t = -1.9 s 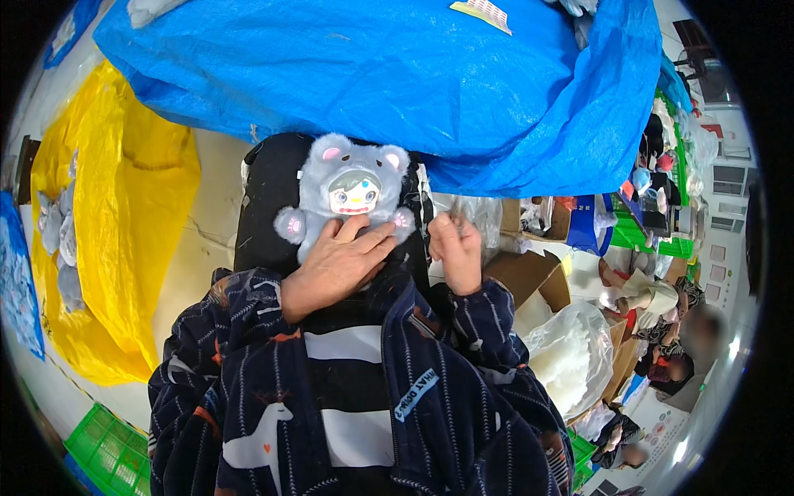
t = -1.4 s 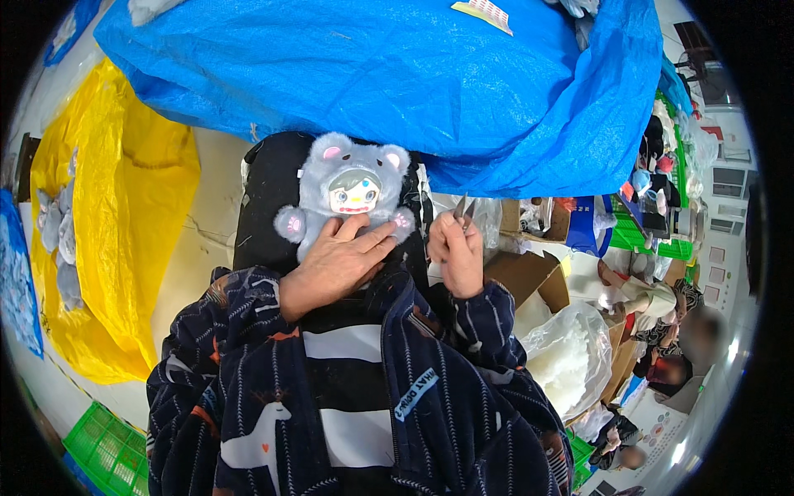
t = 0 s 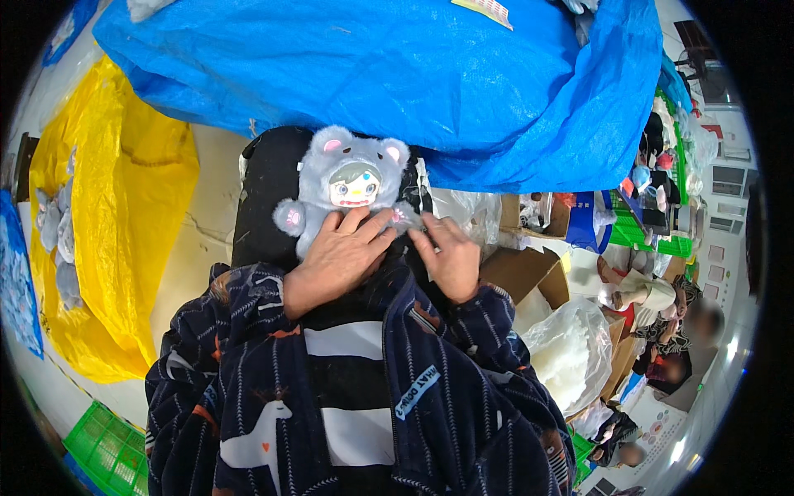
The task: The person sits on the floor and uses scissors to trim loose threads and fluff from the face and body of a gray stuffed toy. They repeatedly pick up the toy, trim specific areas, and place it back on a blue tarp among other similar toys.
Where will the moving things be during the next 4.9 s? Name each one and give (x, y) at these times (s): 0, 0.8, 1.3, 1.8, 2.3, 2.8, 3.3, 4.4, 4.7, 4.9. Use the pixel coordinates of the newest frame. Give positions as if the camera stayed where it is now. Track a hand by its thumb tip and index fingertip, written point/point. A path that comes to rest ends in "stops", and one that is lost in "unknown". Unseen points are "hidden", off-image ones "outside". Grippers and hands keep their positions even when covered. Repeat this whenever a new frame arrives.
gray plush bear toy: (350, 205) (349, 205) (347, 206) (351, 202) (361, 190) (347, 184) (353, 200) (315, 219) (323, 215) (308, 211)
small thread scissors: (416, 224) (407, 223) (416, 225) (455, 222) (444, 200) (421, 223) (441, 240) (414, 228) (420, 218) (408, 223)
left hand: (378, 257)/(393, 232) (377, 258)/(391, 234) (379, 258)/(394, 234) (362, 274)/(378, 253) (335, 248)/(343, 247) (326, 259)/(346, 256) (333, 231)/(335, 196) (231, 225)/(266, 226) (295, 246)/(298, 223) (263, 231)/(272, 222)
right hand: (417, 231)/(425, 217) (410, 229)/(417, 220) (406, 224)/(414, 214) (440, 214)/(450, 195) (427, 203)/(418, 214) (394, 249)/(388, 253) (418, 243)/(420, 229) (380, 245)/(373, 240) (386, 238)/(377, 235) (380, 236)/(371, 225)

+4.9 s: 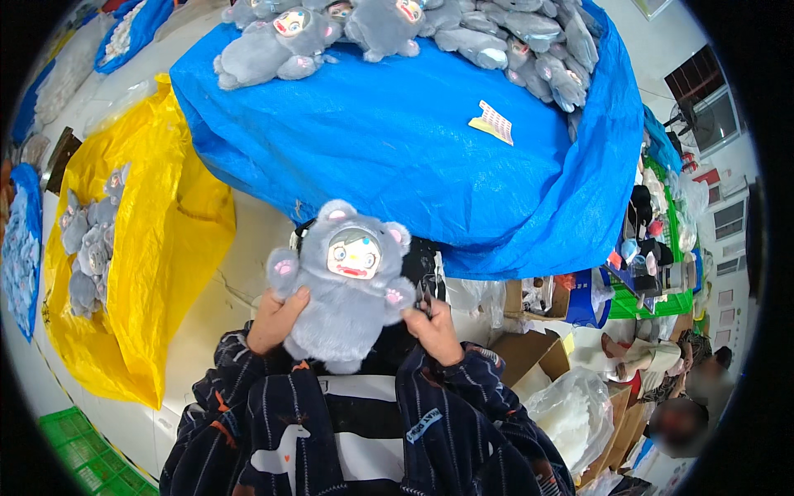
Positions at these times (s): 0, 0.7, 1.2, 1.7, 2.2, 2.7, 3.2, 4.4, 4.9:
gray plush bear toy: (345, 285) (39, 158) hidden hidden hidden hidden hidden hidden hidden
gray plush bear toy: (273, 50) (273, 50) (295, 93) (377, 281) (375, 292) (372, 291) (374, 282) stops
small thread scissors: (426, 300) (406, 228) (413, 237) (444, 291) (466, 288) (450, 252) (433, 258) (416, 255) (408, 245)
left hand: (306, 295)/(314, 290) (156, 184)/(179, 148) (285, 130)/(285, 114) (335, 288)/(335, 249) (344, 287)/(344, 260) (341, 289)/(339, 260) (374, 260)/(378, 244) (391, 230)/(392, 237) (375, 231)/(376, 237)
right hand: (402, 310)/(395, 301) (381, 227)/(375, 242) (387, 236)/(377, 237) (413, 289)/(411, 284) (441, 281)/(441, 277) (427, 258)/(419, 265) (418, 261)/(409, 263) (410, 265)/(413, 251) (404, 249)/(400, 244)

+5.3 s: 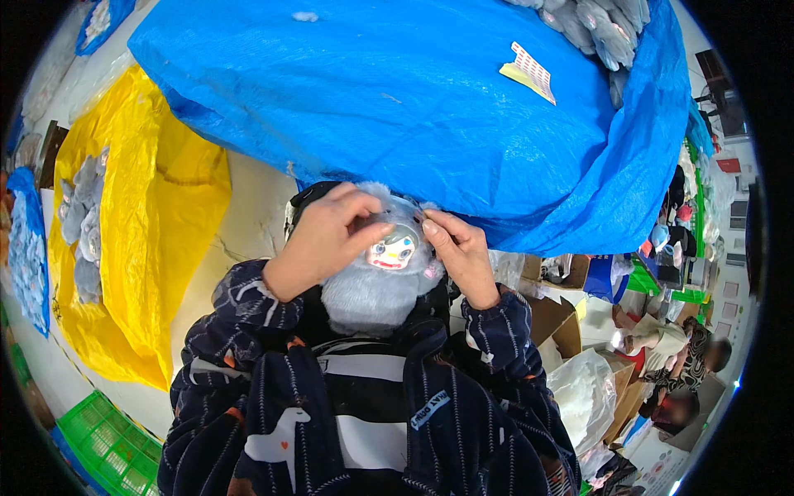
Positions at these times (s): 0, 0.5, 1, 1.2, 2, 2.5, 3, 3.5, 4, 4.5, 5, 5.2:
gray plush bear toy: (378, 263) (375, 263) (381, 261) (376, 260) (392, 263) (396, 264) (395, 259) (387, 260) (378, 261) stops
small thread scissors: (424, 221) (417, 240) (480, 222) (421, 244) (485, 226) (456, 244) (464, 243) (382, 245) (369, 252) (361, 262) (350, 259) (351, 261)
left hand: (380, 220)/(376, 216) (371, 212)/(374, 223) (248, 231)/(257, 233) (226, 245)/(222, 233) (439, 236)/(440, 218) (441, 212)/(429, 210) (331, 208)/(318, 215) (346, 261)/(357, 247) (347, 265)/(360, 255) (349, 271)/(360, 266) stops
right hand: (423, 228)/(421, 219) (408, 250)/(410, 224) (446, 234)/(451, 211) (409, 251)/(418, 220) (461, 217)/(454, 224) (446, 249)/(448, 227) (447, 246)/(453, 229) (381, 260)/(387, 233) (374, 266)/(373, 237) (370, 273)/(363, 244) (368, 272)/(359, 244) (358, 271)/(354, 244)

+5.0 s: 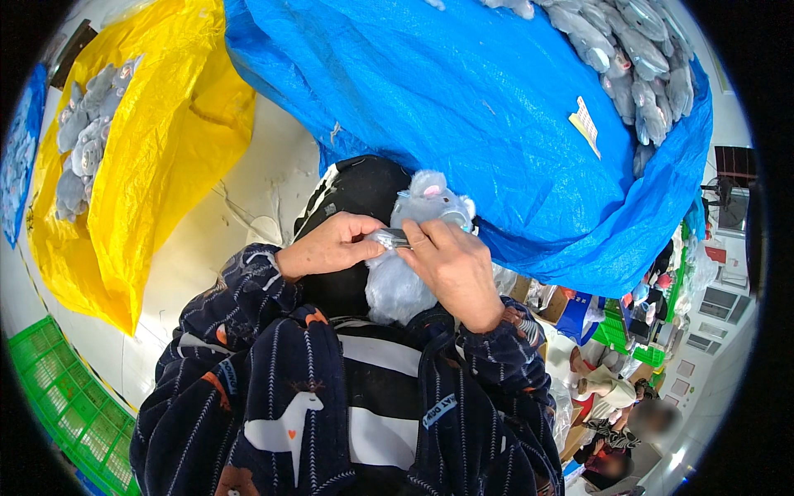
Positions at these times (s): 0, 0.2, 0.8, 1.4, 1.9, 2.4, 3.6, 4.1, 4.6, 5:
gray plush bear toy: (412, 249) (412, 250) (414, 249) (423, 250) (405, 240) (396, 243) (399, 205) (405, 238) (427, 276) (418, 286)
small thread scissors: (395, 238) (395, 241) (398, 244) (516, 267) (465, 264) (452, 273) (418, 285) (473, 266) (451, 323) (434, 313)
left hand: (385, 250)/(389, 251) (384, 248)/(389, 250) (386, 247)/(393, 244) (374, 250)/(378, 243) (426, 294)/(437, 276) (430, 279)/(436, 262) (396, 280)/(398, 245) (376, 282)/(381, 228) (387, 293)/(400, 255) (380, 303)/(399, 271)
right hand: (406, 255)/(409, 226) (398, 252)/(404, 225) (395, 245)/(400, 222) (496, 261)/(492, 260) (454, 266)/(456, 263) (441, 272)/(446, 264) (403, 290)/(401, 287) (445, 271)/(461, 243) (446, 319)/(446, 301) (430, 321)/(428, 302)

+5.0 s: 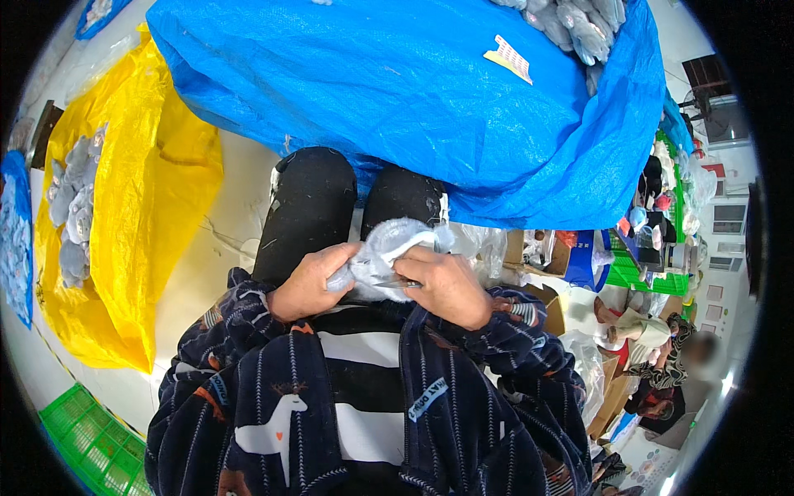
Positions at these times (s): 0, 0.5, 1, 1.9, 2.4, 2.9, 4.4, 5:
gray plush bear toy: (388, 260) (387, 252) (375, 253) (376, 279) (33, 165) hidden hidden hidden
gray plush bear toy: outside outside outside outside outside outside (367, 247) (372, 241)
small thread scissors: (407, 281) (442, 247) (434, 262) (433, 263) (532, 101) (567, 118) (453, 232) (448, 203)
left hand: (354, 284)/(364, 249) (354, 280)/(361, 256) (340, 262)/(349, 226) (357, 287)/(350, 245) (66, 222)/(66, 202) outside (332, 217)/(341, 213) (337, 246)/(342, 218)
right hand: (405, 291)/(397, 271) (434, 254)/(439, 233) (416, 270)/(423, 252) (402, 261)/(413, 268) (524, 102)/(541, 79) (551, 108)/(559, 99) (423, 241)/(427, 222) (434, 207)/(424, 213)

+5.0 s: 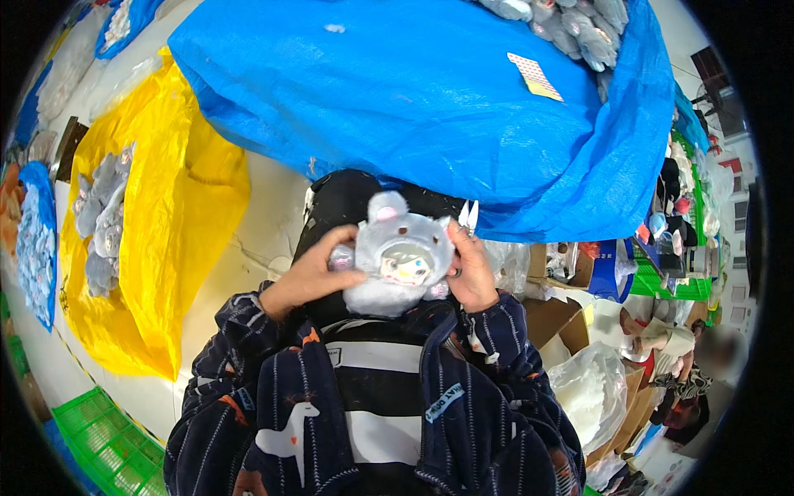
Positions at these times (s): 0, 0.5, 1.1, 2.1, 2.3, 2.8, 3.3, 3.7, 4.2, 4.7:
gray plush bear toy: (395, 258) (386, 246) (385, 246) (384, 244) (383, 244) (382, 246) (384, 244) (384, 242) (386, 245) (397, 244)
small thread scissors: (468, 219) (420, 263) (378, 256) (374, 255) (379, 252) (411, 220) (417, 238) (378, 256) (511, 251) (452, 258)
left hand: (361, 263)/(366, 237) (360, 263)/(362, 248) (356, 257)/(369, 249) (363, 262)/(377, 250) (363, 262)/(377, 251) (366, 261)/(375, 257) (359, 260)/(371, 250) (361, 259)/(369, 246) (339, 262)/(339, 246) (380, 279)/(389, 260)
right hand: (454, 224)/(445, 230) (414, 274)/(416, 245) (382, 270)/(383, 238) (375, 265)/(374, 235) (383, 266)/(378, 235) (394, 244)/(400, 212) (402, 238)/(404, 231) (374, 256)/(378, 243) (496, 247)/(501, 244) (440, 261)/(444, 254)

